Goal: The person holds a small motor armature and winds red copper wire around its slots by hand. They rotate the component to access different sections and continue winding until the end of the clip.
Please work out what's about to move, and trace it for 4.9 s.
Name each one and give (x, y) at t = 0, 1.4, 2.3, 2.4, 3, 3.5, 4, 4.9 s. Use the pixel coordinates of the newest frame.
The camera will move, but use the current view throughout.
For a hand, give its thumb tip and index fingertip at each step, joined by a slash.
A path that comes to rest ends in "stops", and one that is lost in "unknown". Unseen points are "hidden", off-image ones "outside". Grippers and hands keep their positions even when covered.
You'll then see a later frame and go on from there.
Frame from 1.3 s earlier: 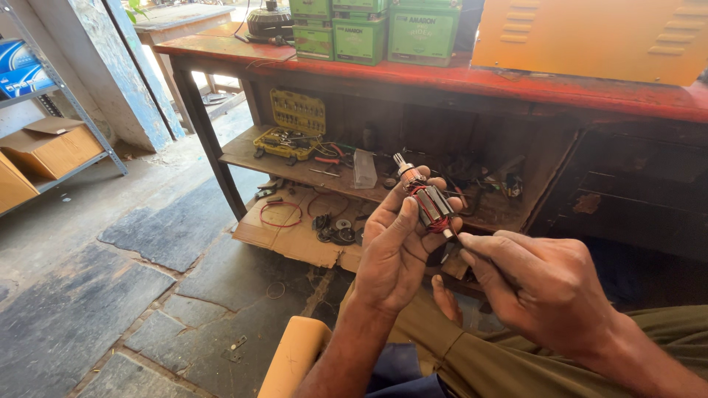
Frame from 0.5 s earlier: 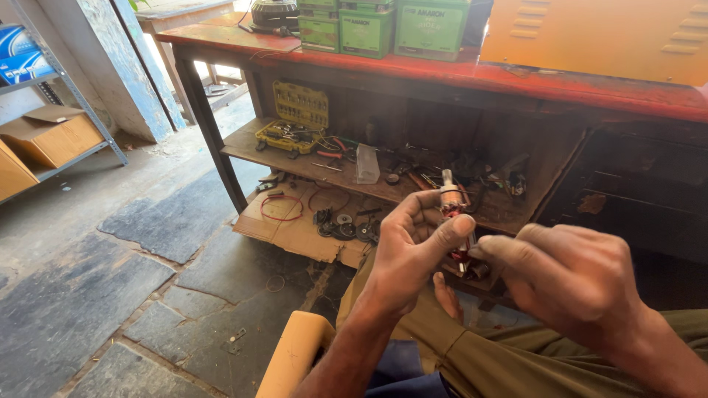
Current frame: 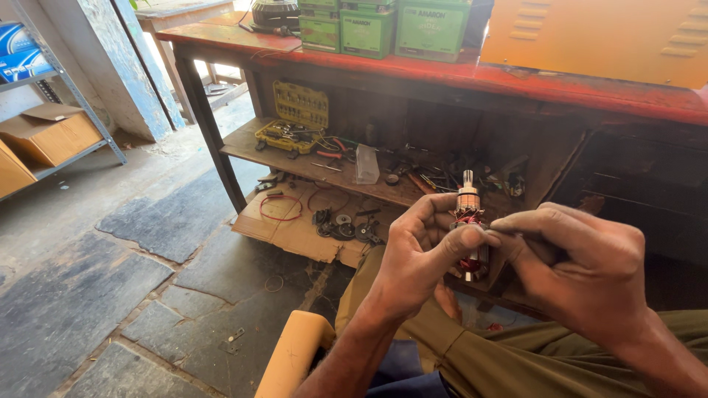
small motor armature: (469, 228) (477, 232) (476, 239) (472, 238) (429, 203) (436, 205) (439, 206) (453, 222)
left hand: (475, 230)/(470, 200) (487, 262)/(480, 197) (474, 265)/(476, 209) (471, 263)/(474, 208) (406, 194)/(432, 165) (413, 196)/(439, 167) (423, 198)/(436, 174) (467, 229)/(451, 200)
right hand: (499, 236)/(503, 223) (508, 231)/(516, 223) (518, 213)/(521, 211) (512, 217)/(515, 218) (477, 251)/(474, 236) (473, 268)/(472, 252) (469, 270)/(467, 258) (504, 250)/(484, 237)

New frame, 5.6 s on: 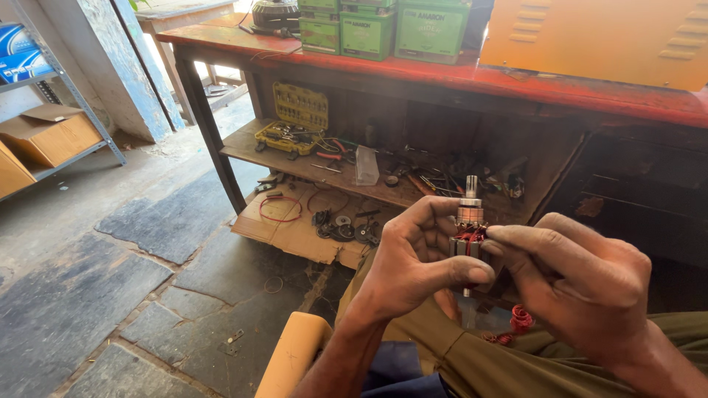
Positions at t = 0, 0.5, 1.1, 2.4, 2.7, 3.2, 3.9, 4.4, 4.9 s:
small motor armature: (469, 237) (472, 235) (476, 234) (451, 227) (449, 223) (433, 209) (440, 210) (453, 224) (469, 239)
left hand: (483, 268)/(474, 212) (488, 258)/(477, 202) (485, 260)/(482, 198) (445, 245)/(451, 193) (432, 232)/(443, 181) (414, 205)/(429, 169) (442, 212)/(433, 185) (468, 229)/(452, 196) (482, 254)/(475, 209)
right hand: (498, 242)/(500, 228) (494, 240)/(501, 223) (501, 236)/(500, 219) (513, 239)/(499, 224) (506, 248)/(493, 227) (489, 268)/(482, 246) (479, 274)/(477, 253) (494, 266)/(486, 246) (504, 246)/(503, 233)

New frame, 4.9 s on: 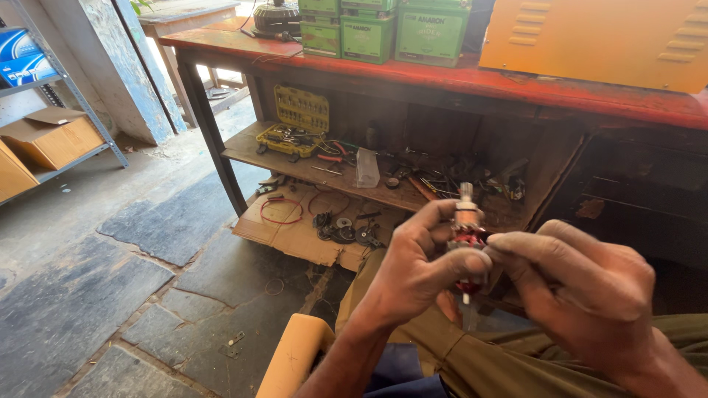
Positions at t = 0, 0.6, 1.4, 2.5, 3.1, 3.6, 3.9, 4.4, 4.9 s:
small motor armature: (467, 242) (471, 242) (473, 243) (467, 254) (453, 243) (458, 254) (452, 238) (442, 225) (428, 202)
coil of red copper wire: hidden hidden (546, 318) (542, 297) hidden hidden hidden hidden (505, 336)
left hand: (479, 257)/(473, 213) (492, 276)/(486, 206) (492, 275)/(488, 219) (479, 285)/(477, 247) (433, 248)/(452, 201) (447, 274)/(456, 220) (430, 238)/(448, 194) (420, 214)/(441, 186) (409, 195)/(422, 172)
right hand: (501, 250)/(500, 236) (502, 245)/(507, 231) (511, 242)/(511, 223) (504, 238)/(509, 232) (502, 252)/(488, 227) (506, 253)/(488, 236) (498, 250)/(485, 227) (487, 260)/(487, 242) (481, 269)/(478, 248)

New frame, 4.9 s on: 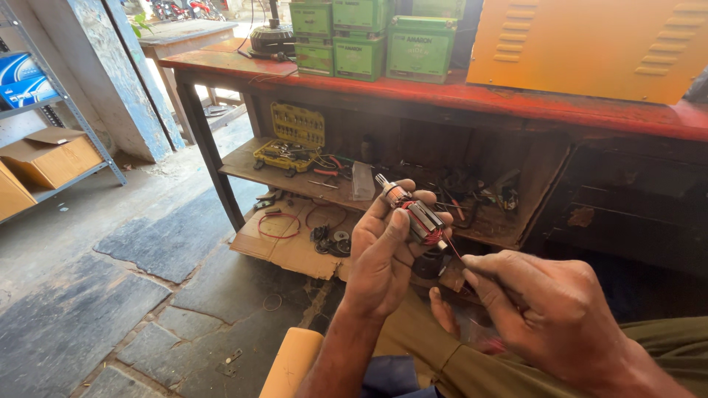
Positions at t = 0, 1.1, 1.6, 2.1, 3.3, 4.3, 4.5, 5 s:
small motor armature: (417, 216) (457, 250) (460, 263) (461, 252) (378, 213) (346, 204) (328, 196) (309, 188)
coil of red copper wire: (492, 345) hidden hidden hidden (464, 268) (487, 255) (476, 282) (552, 205)
left hand: (399, 209)/(412, 188) (472, 262)/(471, 218) (481, 296)/(476, 215) (476, 278)/(476, 219) (368, 216)/(367, 177) (331, 208)/(333, 172) (311, 198)/(316, 167) (289, 191)/(295, 161)
right hand: (469, 280)/(465, 260) (488, 267)/(487, 251) (486, 261)/(491, 243) (488, 254)/(484, 244) (455, 288)/(464, 265) (472, 244)/(454, 247) (483, 295)/(473, 287) (579, 217)/(573, 204)

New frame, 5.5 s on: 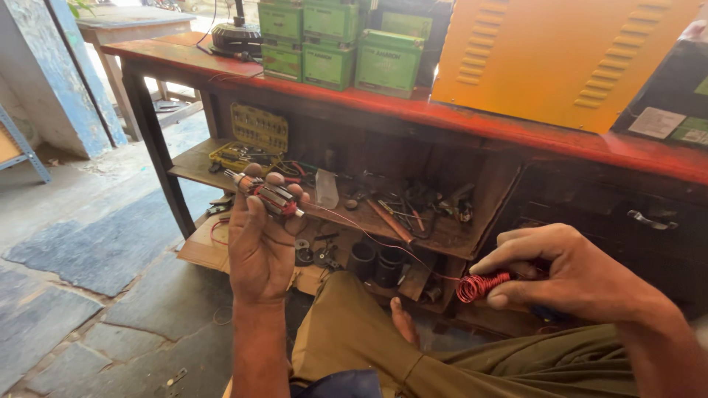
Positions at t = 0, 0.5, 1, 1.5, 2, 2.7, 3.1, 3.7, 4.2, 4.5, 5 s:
small motor armature: (269, 196) (273, 195) (252, 192) (269, 203) (286, 200) (330, 212) (193, 193) (193, 203) (203, 217) (223, 217) (245, 202)
coil of red copper wire: (483, 285) (490, 210) (472, 249) (529, 185) (530, 180) (508, 185) (439, 276) (461, 235) (475, 198) (516, 180) (570, 165)
left hand: (251, 201)/(258, 170) (253, 200)/(257, 167) (232, 198)/(236, 166) (246, 207)/(256, 167) (269, 202)/(276, 175) (321, 212)/(324, 183) (173, 202)/(174, 181) (165, 214)/(170, 186) (174, 229)/(189, 193) (197, 230)/(217, 191) (221, 212)/(236, 184)
right hand: (496, 300)/(481, 269) (497, 212)/(503, 201) (466, 266)/(462, 234) (509, 194)/(517, 180) (569, 185)/(560, 157) (550, 203)/(546, 167) (493, 271)/(476, 285) (467, 232)/(484, 230) (471, 208)/(478, 176) (507, 186)/(524, 174) (603, 169)/(584, 165)

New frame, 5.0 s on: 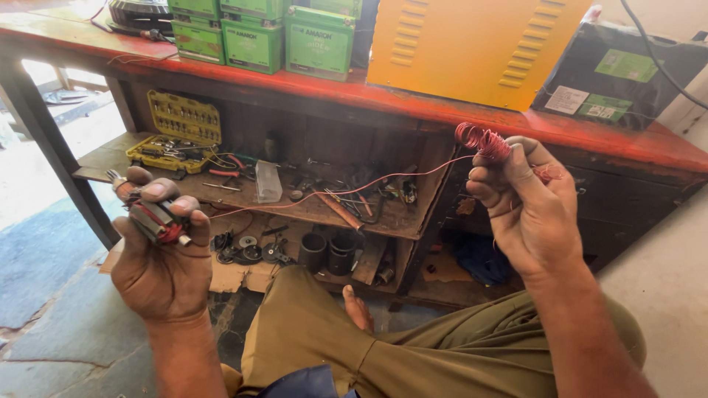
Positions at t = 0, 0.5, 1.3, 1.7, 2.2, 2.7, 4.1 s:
small motor armature: (152, 213) (168, 207) (113, 209) (269, 164) (181, 198) (92, 199) (133, 195)
coil of red copper wire: (493, 147) (485, 244) (536, 346) (559, 307) (583, 267) (641, 175) (605, 357)
left hand: (120, 228)/(137, 193) (139, 213)/(155, 189) (78, 217)/(92, 199) (242, 169)/(251, 149) (159, 200)/(166, 183) (72, 212)/(84, 197) (110, 204)/(117, 194)
right hand: (523, 149)/(506, 146) (510, 234)/(501, 237) (546, 292)/(544, 295) (534, 206)/(533, 209) (645, 239)/(637, 260) (630, 199)/(643, 191) (653, 342)/(636, 334)

